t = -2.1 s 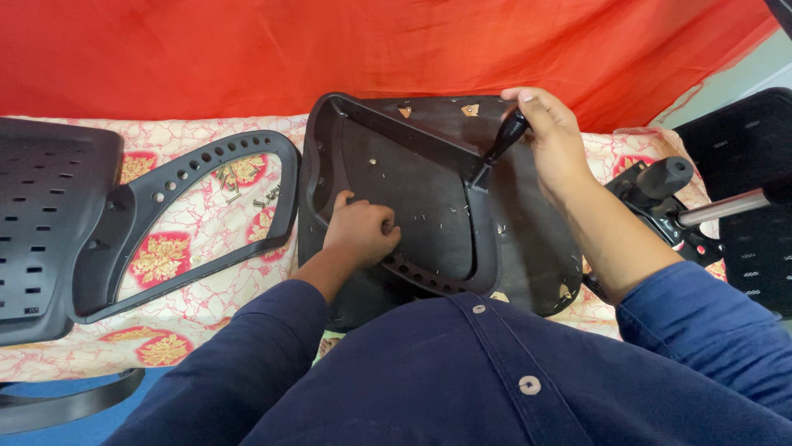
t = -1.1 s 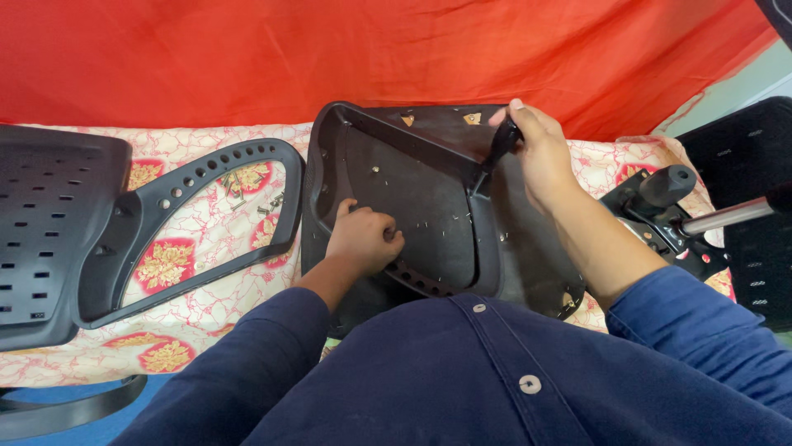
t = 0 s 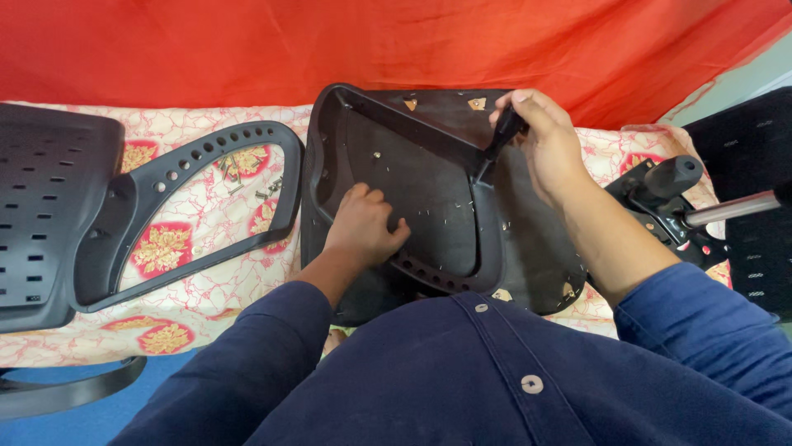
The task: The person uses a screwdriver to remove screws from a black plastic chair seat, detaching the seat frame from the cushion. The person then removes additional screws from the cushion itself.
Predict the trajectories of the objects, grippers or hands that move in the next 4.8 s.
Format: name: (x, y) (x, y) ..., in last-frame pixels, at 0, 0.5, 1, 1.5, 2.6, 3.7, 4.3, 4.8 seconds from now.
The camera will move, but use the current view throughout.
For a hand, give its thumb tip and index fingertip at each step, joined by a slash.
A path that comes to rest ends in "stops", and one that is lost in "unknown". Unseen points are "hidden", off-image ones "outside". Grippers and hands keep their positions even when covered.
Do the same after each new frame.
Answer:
left hand: (403, 225)/(383, 223) (402, 229)/(381, 225) (400, 226)/(383, 223) (400, 225)/(383, 224) (396, 225)/(381, 225) (396, 225)/(381, 226) (456, 169)/(451, 175) (456, 143)/(462, 179)
right hand: (522, 98)/(505, 106) (528, 92)/(511, 106) (539, 96)/(513, 117) (549, 81)/(527, 102) (553, 84)/(531, 112) (511, 112)/(519, 130) (511, 122)/(522, 109) (513, 127)/(521, 112)

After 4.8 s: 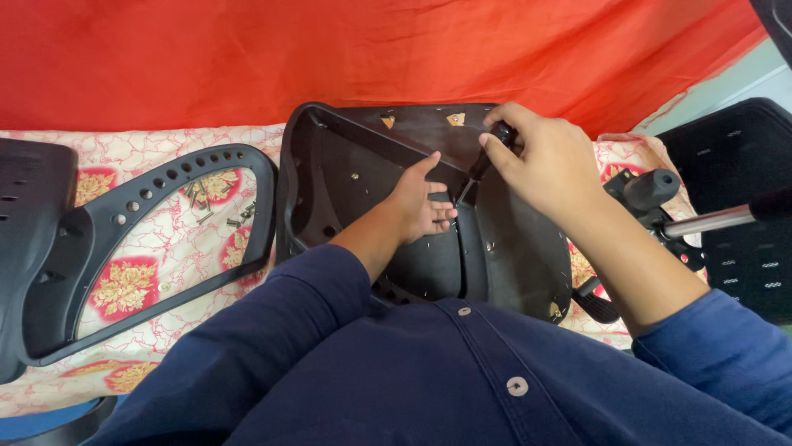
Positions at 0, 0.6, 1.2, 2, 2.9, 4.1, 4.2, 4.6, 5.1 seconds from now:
black-handled screwdriver: (480, 166) (497, 167) (520, 161) (535, 180) (511, 190) (515, 195) stops
black plastic armrest frame: (381, 206) (381, 206) (381, 206) (381, 206) (373, 210) (261, 149) (230, 156) (133, 198) (126, 211)
left hand: (435, 155)/(444, 190) (447, 161)/(447, 193) (427, 178)/(444, 196) (415, 235)/(418, 225) (433, 280)/(397, 300) (346, 165)/(334, 199) (315, 158)/(305, 191) (227, 173)/(230, 199) (235, 190)/(222, 217)
right hand: (488, 141)/(495, 126) (519, 155)/(523, 130) (575, 143)/(568, 130) (561, 163)/(566, 160) (515, 175)/(527, 163) (524, 176)/(537, 167) stops

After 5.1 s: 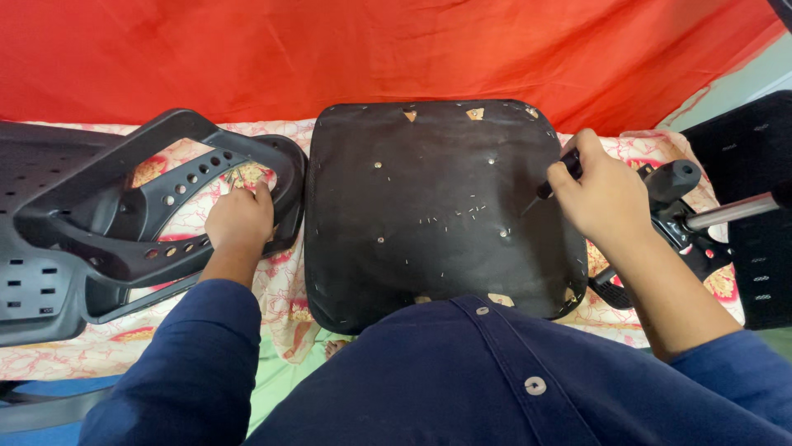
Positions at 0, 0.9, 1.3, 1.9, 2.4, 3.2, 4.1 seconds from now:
black-handled screwdriver: (547, 188) (536, 208) (516, 202) (493, 186) (455, 259) (529, 188) (499, 198)
left hand: (262, 181)/(249, 207) (432, 235)/(389, 171) (444, 252)/(433, 202) (410, 280)/(403, 270) (430, 235)/(424, 227) (440, 293)/(432, 251) (449, 267)/(422, 215)
right hand: (556, 171)/(569, 163) (538, 247)/(560, 223) (507, 241)/(526, 237) (484, 228)/(494, 222) (458, 276)/(450, 282) (521, 194)/(515, 203) (490, 209)/(480, 219)

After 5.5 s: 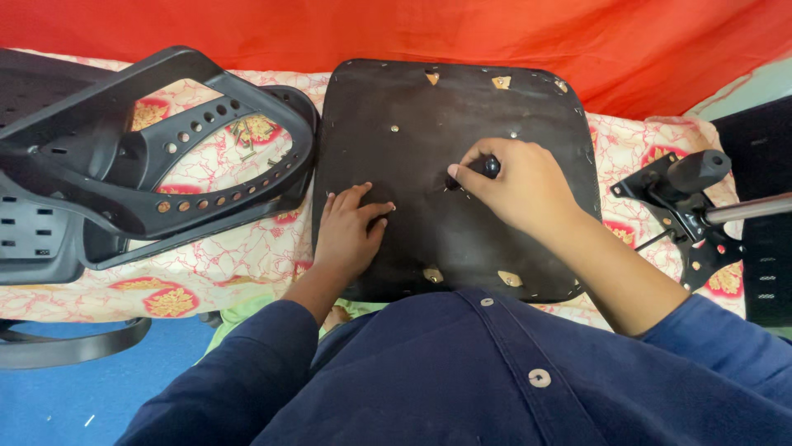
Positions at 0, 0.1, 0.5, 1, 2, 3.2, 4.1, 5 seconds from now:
black-handled screwdriver: (460, 178) (448, 183) (430, 188) (436, 186) (463, 184) hidden (404, 170) (403, 163)
left hand: (383, 223)/(389, 206) (384, 223)/(392, 207) (387, 222)/(398, 213) (388, 222)/(403, 212) (429, 178)/(432, 172) (478, 123)/(477, 148) (410, 120)/(416, 144) (403, 108)/(422, 127)
right hand: (456, 174)/(468, 174) (446, 169)/(459, 172) (423, 174)/(440, 176) (430, 174)/(448, 174) (467, 204)/(463, 184) (507, 212)/(520, 180) (488, 225)/(498, 180) (500, 221)/(515, 180)

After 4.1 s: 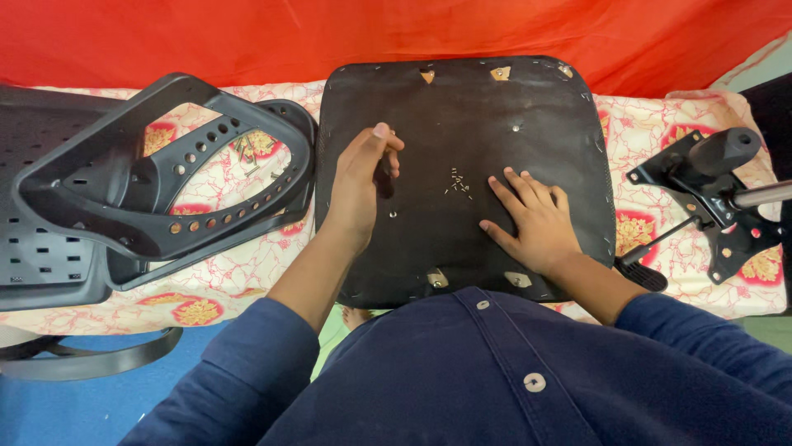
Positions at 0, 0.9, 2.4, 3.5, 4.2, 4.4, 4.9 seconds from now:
left hand: (386, 132)/(396, 155) (379, 120)/(402, 137) (380, 125)/(393, 152) (409, 139)/(392, 154) (395, 135)/(375, 145) (393, 134)/(369, 152) (391, 125)/(382, 151)
right hand: (485, 226)/(494, 179) (497, 222)/(511, 178) stops

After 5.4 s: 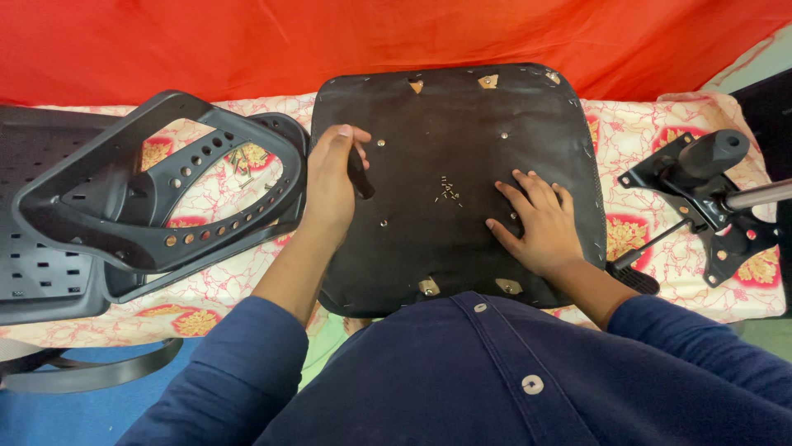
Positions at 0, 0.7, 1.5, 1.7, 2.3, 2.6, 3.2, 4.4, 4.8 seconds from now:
black-handled screwdriver: (363, 183) (370, 187) (374, 186) (382, 189) (365, 184) (364, 187) (371, 189) (374, 186) (369, 193)
left hand: (346, 124)/(366, 141) (374, 124)/(375, 161) (376, 130)/(384, 150) (392, 143)/(394, 165) (343, 129)/(368, 149) (361, 134)/(347, 156) (380, 144)/(357, 161) (371, 145)/(377, 158) (361, 141)/(361, 162)

